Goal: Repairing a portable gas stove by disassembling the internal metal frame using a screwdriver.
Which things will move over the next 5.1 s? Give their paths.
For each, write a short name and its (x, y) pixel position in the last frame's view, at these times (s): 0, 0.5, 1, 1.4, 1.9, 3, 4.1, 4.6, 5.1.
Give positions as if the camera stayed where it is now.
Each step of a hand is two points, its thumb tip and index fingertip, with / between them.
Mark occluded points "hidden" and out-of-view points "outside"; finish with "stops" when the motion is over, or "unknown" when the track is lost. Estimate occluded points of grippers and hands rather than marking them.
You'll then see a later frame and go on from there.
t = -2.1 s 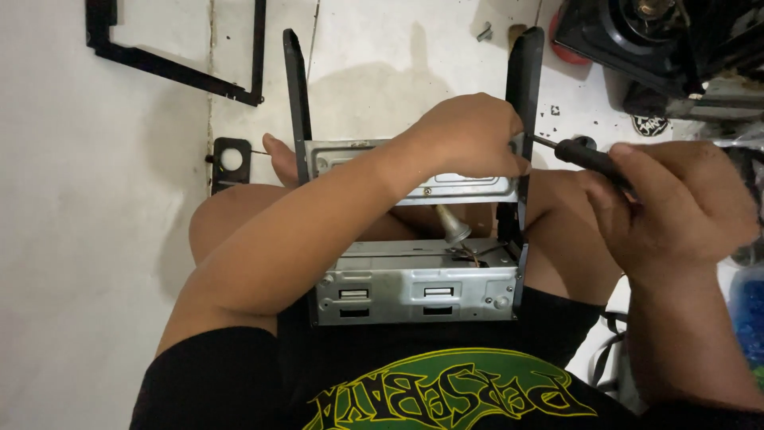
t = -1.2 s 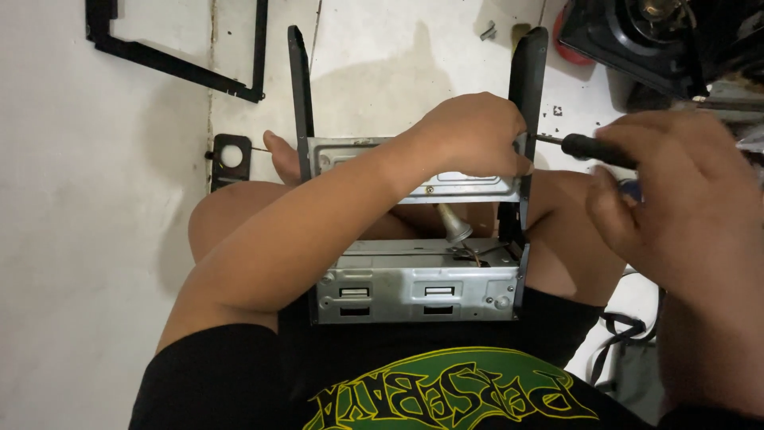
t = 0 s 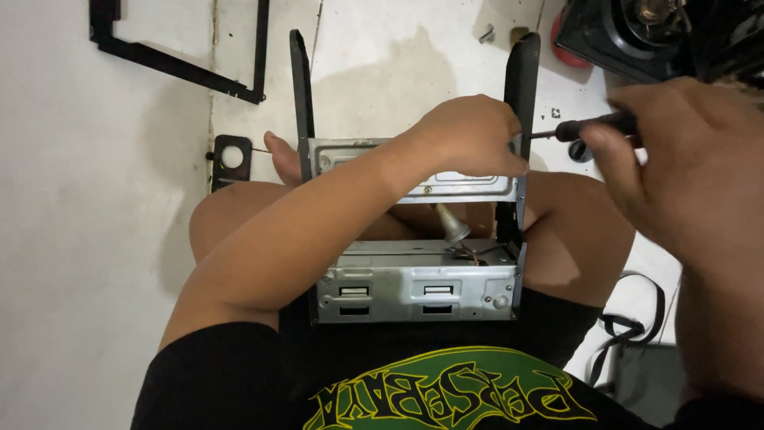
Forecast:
black-handled screwdriver: (585, 128) (579, 134) (584, 129) (582, 133) (579, 130) (620, 107) hidden hidden hidden
left hand: (517, 170)/(493, 159) (520, 170)/(494, 159) (521, 170)/(496, 158) (520, 169)/(494, 159) (519, 169)/(493, 159) (519, 162)/(487, 153) (513, 126)/(499, 139) (457, 110)/(460, 118) (279, 57)/(279, 49)
right hand: (585, 129)/(621, 98) (603, 139)/(605, 92) (589, 128)/(615, 82) (600, 139)/(587, 87) (587, 138)/(595, 90) (634, 126)/(607, 102) (566, 116)/(567, 104) (528, 99)/(532, 88) (356, 130)/(360, 132)

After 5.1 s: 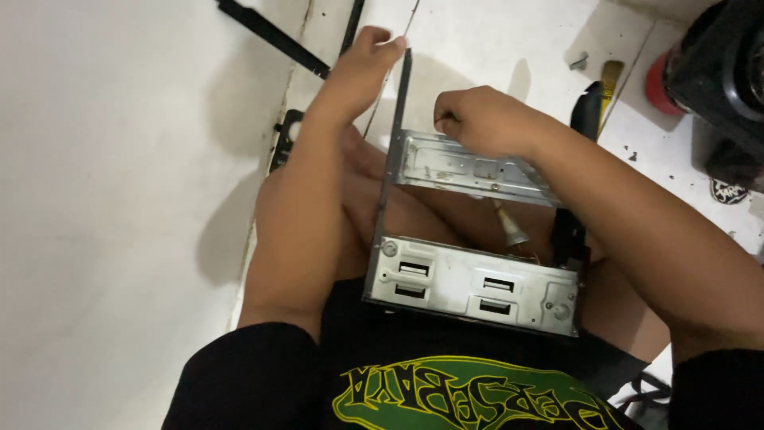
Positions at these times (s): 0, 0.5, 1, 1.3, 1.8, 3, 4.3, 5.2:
black and silver metal stove frame: (480, 186) (482, 189) (500, 186) (506, 188) (506, 189) (487, 197) (501, 198) (497, 196)
left hand: (397, 45)/(389, 40) (428, 55)/(418, 9) (422, 108)/(447, 103) (425, 142)/(454, 111) (428, 144)/(453, 110) (432, 148)/(454, 123) (436, 151)/(461, 120) (438, 153)/(460, 122)
right hand: (448, 127)/(447, 130) (458, 139)/(454, 137) (502, 145)/(495, 138) (505, 151)/(498, 145) (511, 147)/(506, 134) (457, 149)/(456, 138) (490, 157)/(488, 144) (474, 152)/(499, 108)

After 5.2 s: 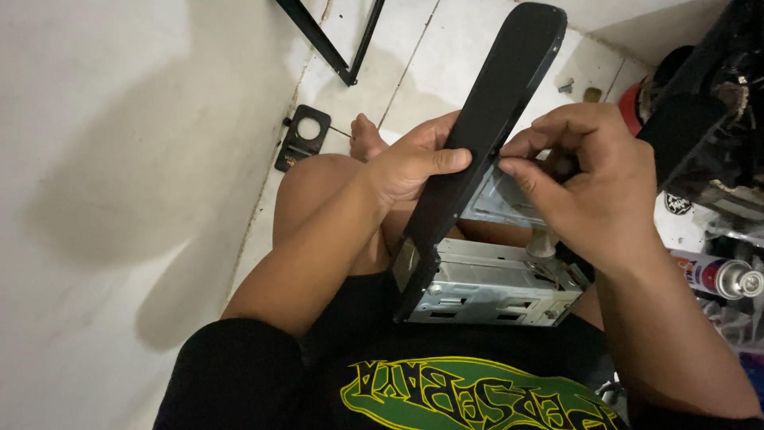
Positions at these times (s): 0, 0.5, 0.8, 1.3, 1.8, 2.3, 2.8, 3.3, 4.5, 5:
small dark screw: (495, 156) (494, 159) (493, 160) (492, 158) (494, 161) (491, 157) hidden hidden (486, 142) (484, 143)
right hand: (509, 166)/(550, 125) (505, 170)/(546, 129) (503, 172)/(541, 129) (501, 168)/(546, 120) (505, 170)/(557, 119) (498, 166)/(544, 115) (503, 163)/(524, 107) (502, 158)/(511, 129) (501, 151)/(496, 138) (498, 148)/(493, 139)

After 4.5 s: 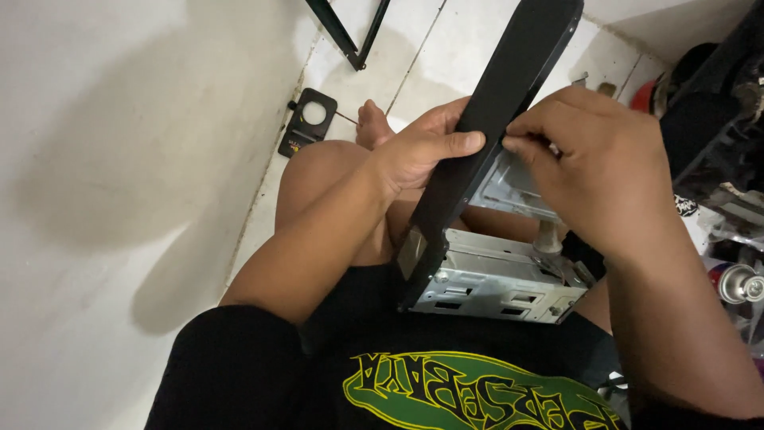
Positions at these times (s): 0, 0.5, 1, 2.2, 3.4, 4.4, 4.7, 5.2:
black and silver metal stove frame: (525, 207) (522, 206) (520, 206) (508, 205) (534, 205) stops
black-handled screwdriver: hidden hidden hidden hidden (614, 208) (549, 242) (540, 224) (551, 212)
right hand: (520, 144)/(517, 130) (517, 140)/(513, 131) (516, 145)/(515, 132) (508, 142)/(515, 137) (646, 265)/(695, 217) (544, 280)/(574, 290) (534, 260)/(570, 271) (548, 248)/(568, 259)

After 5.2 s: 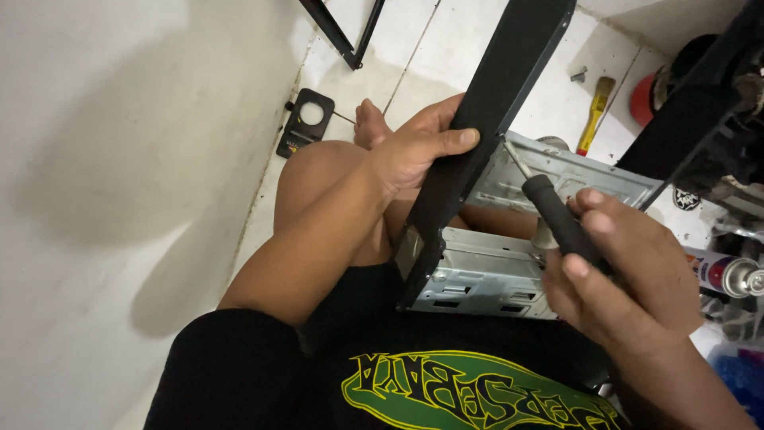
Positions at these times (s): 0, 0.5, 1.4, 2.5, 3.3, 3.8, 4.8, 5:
black and silver metal stove frame: (540, 203) (539, 204) (539, 201) (539, 202) (540, 201) (536, 191) (544, 189) (543, 187)
black-handled screwdriver: (554, 211) (576, 188) (582, 172) (587, 172) (577, 158) (714, 177) hidden hidden
left hand: (472, 141)/(493, 110) (473, 140)/(495, 106) (475, 137)/(494, 106) (476, 137)/(496, 110) (477, 133)/(497, 105) (454, 124)/(475, 96) (450, 112)/(472, 102) (451, 110)/(473, 103)
right hand: (551, 248)/(571, 259) (592, 200)/(659, 193) (599, 189)/(672, 153) (603, 188)/(685, 154) (578, 174)/(631, 142) (725, 191)/(724, 178) (634, 179)/(641, 181) (631, 188)/(643, 181)

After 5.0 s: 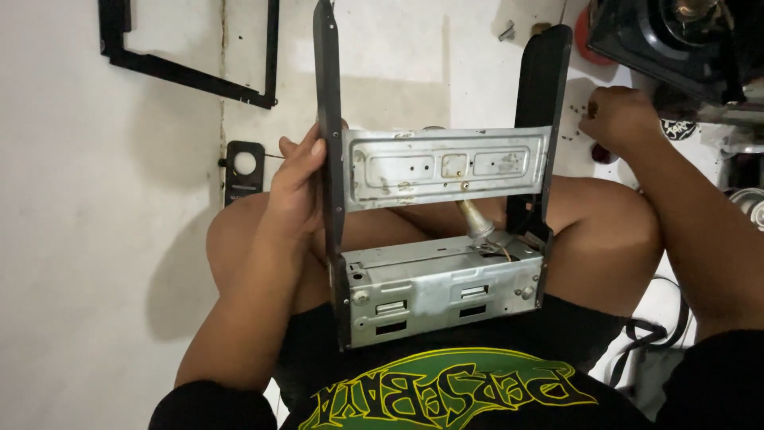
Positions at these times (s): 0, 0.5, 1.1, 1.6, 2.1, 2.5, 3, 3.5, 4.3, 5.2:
black and silver metal stove frame: (444, 186) (445, 190) (450, 204) (442, 202) (453, 209) (452, 215) (457, 217) (460, 220) (455, 204) (454, 209)
small dark screw: hidden hidden (436, 239) (400, 242) hidden hidden hidden hidden hidden (388, 259)
left hand: (320, 147)/(345, 128) (330, 141)/(366, 151) (353, 174)/(380, 153) (362, 188)/(383, 169) (360, 185)/(382, 140) (367, 193)/(391, 152) (379, 206)/(396, 155) (375, 195)/(395, 155) (370, 196)/(395, 159) (368, 194)/(391, 153)
right hand: (588, 124)/(600, 113) (618, 162)/(616, 151) (451, 259)/(438, 250) (407, 260)/(403, 249) (438, 249)/(445, 232) (431, 243)/(434, 227) (434, 235)/(452, 234) (436, 264)/(436, 263) (404, 265)/(385, 255) (402, 267)/(393, 266)

